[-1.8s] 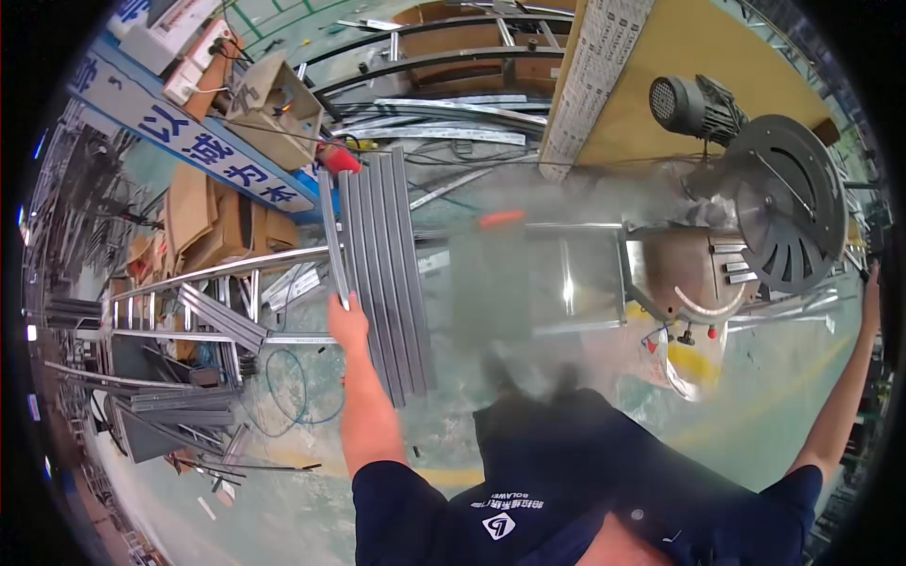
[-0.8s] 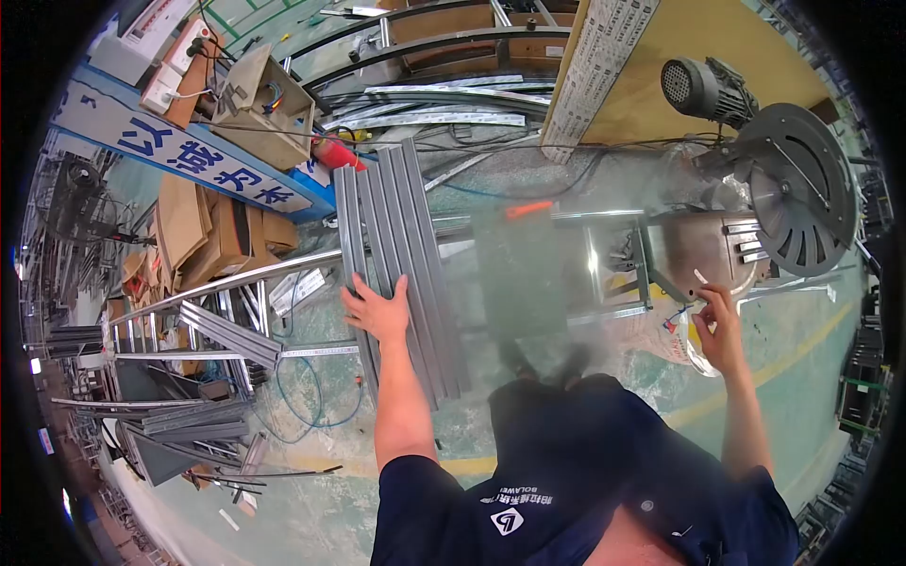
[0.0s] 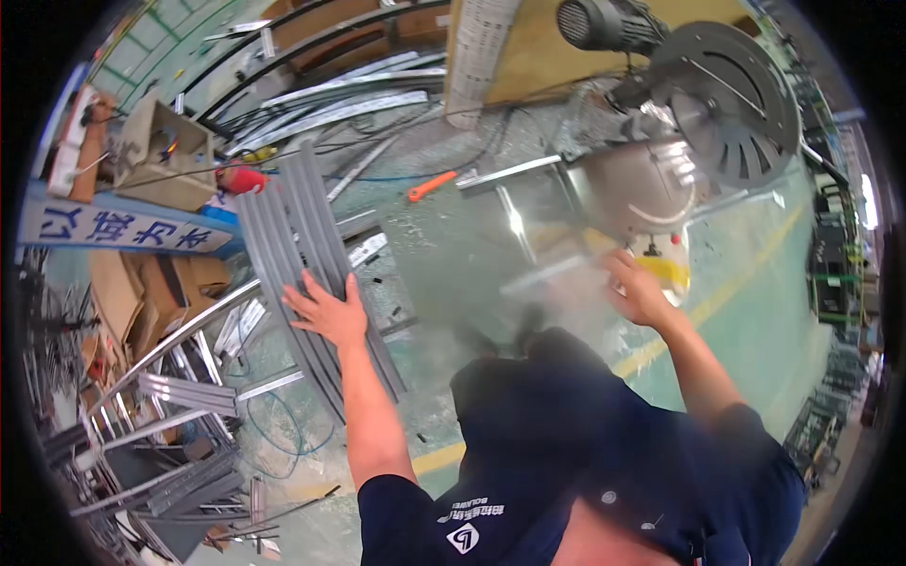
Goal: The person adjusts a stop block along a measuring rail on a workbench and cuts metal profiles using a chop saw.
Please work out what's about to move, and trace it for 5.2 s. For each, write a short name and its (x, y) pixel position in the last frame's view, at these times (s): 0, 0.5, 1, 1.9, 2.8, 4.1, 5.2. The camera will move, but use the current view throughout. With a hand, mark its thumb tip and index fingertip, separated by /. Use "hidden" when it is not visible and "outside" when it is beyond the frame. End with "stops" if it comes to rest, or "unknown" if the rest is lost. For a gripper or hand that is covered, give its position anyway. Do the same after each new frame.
grey-green stop block with orange lever: (444, 255) (444, 255) (433, 260) (431, 261) (420, 259) stops
left hand: (355, 278)/(305, 273) (389, 285)/(357, 278) (405, 283)/(392, 288) (411, 277)/(401, 285) (405, 281)/(393, 289) (406, 280)/(402, 289) (408, 280)/(402, 292)
right hand: (606, 290)/(600, 268) (578, 276)/(573, 256) (441, 173)/(439, 157) (435, 174)/(439, 159) (564, 305)/(543, 277) (579, 295)/(574, 283) (578, 295)/(576, 290)

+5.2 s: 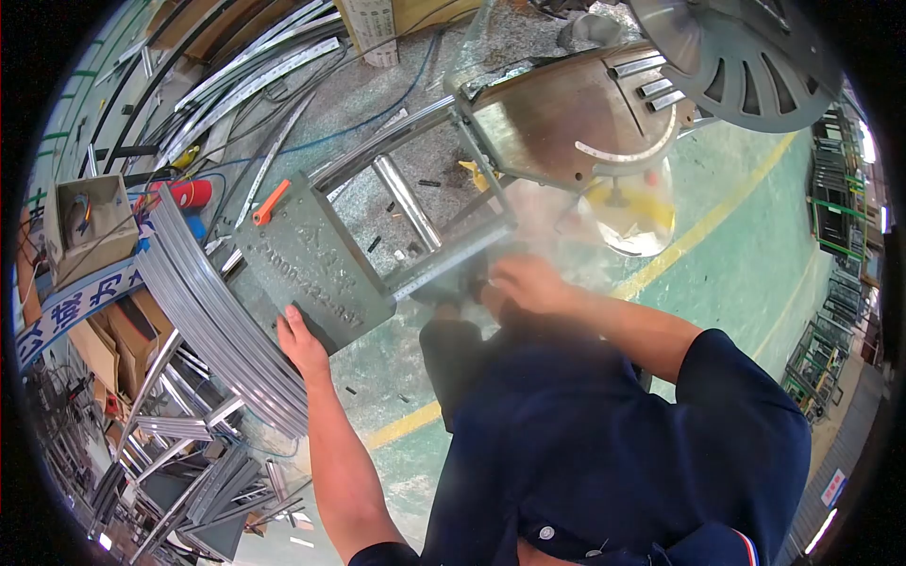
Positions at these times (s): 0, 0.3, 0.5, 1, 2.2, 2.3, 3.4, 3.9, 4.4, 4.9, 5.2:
right hand: (501, 284)/(500, 277) (500, 286)/(497, 277) (500, 286)/(497, 277) (499, 289)/(497, 281) (498, 295)/(496, 286) (498, 294)/(495, 286) (500, 295)/(496, 286) (523, 293)/(523, 284) (557, 307)/(560, 304) (550, 308)/(554, 302) (548, 307)/(550, 299)

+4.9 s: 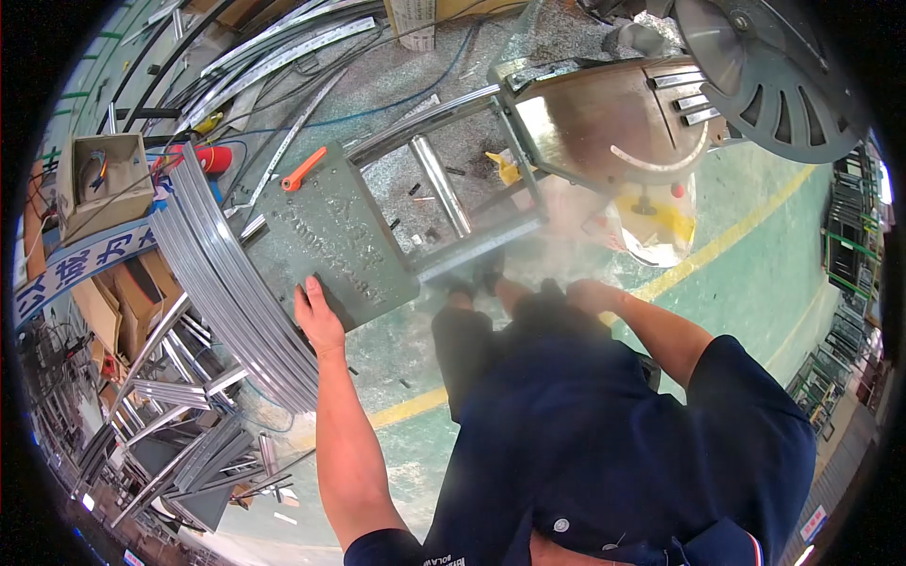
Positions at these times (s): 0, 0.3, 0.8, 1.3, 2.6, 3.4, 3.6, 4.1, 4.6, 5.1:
grey-green stop block with orange lever: (334, 241) (334, 241) (334, 240) (336, 239) (337, 239) (337, 238) (339, 240) (343, 239) (363, 231) (391, 208)
left hand: (309, 280)/(318, 282) (310, 280)/(317, 281) (310, 278)/(317, 284) (311, 278)/(319, 290) (313, 277)/(319, 289) (314, 278)/(321, 284) (314, 276)/(317, 280) (334, 269)/(334, 268) (337, 266)/(331, 269) (362, 249)/(352, 249)
right hand: (567, 306)/(571, 301) (565, 305)/(567, 298) (568, 306)/(565, 300) (577, 308)/(580, 304) (551, 301)/(554, 297) (431, 228)/(423, 205) (329, 168)/(333, 142) (323, 133)/(338, 116) (284, 165)/(282, 139) (395, 140)/(391, 115)

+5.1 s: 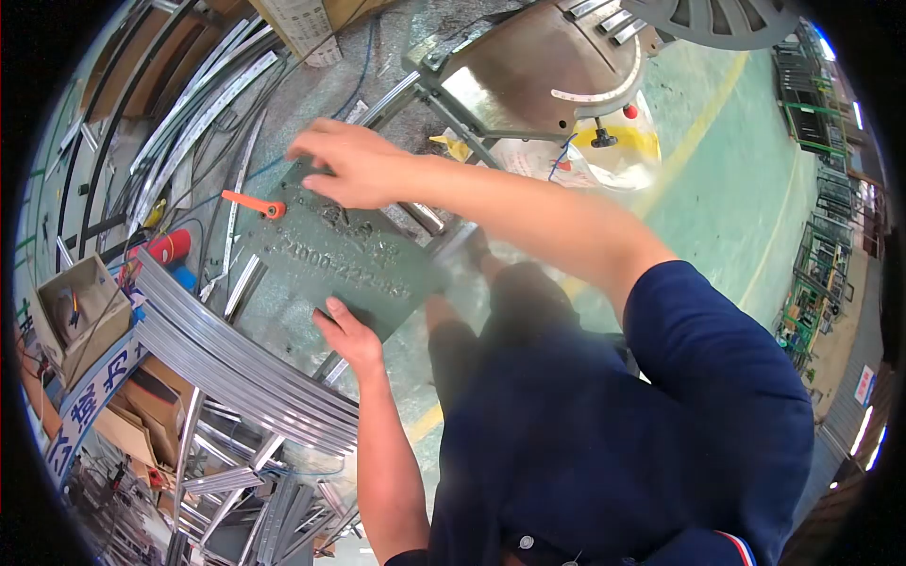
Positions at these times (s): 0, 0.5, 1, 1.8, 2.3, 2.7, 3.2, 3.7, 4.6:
right hand: (312, 186)/(296, 160) (503, 270)/(489, 223) (505, 295)/(484, 244) (512, 293)/(494, 233) (510, 292)/(489, 235) stops

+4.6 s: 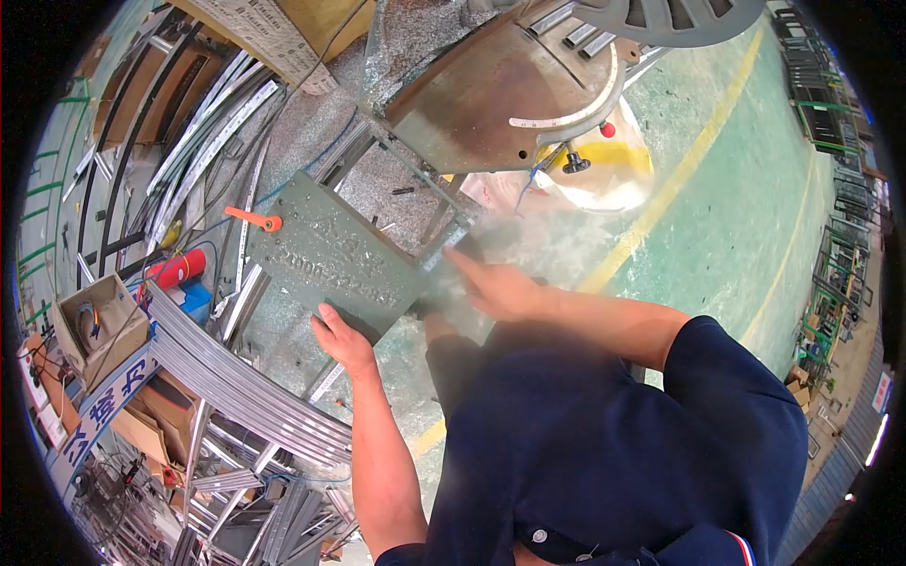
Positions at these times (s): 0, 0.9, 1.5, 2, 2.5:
right hand: (476, 299)/(455, 248) (504, 168)/(493, 131) (508, 138)/(492, 103) (479, 183)/(470, 165) (468, 203)/(459, 184)

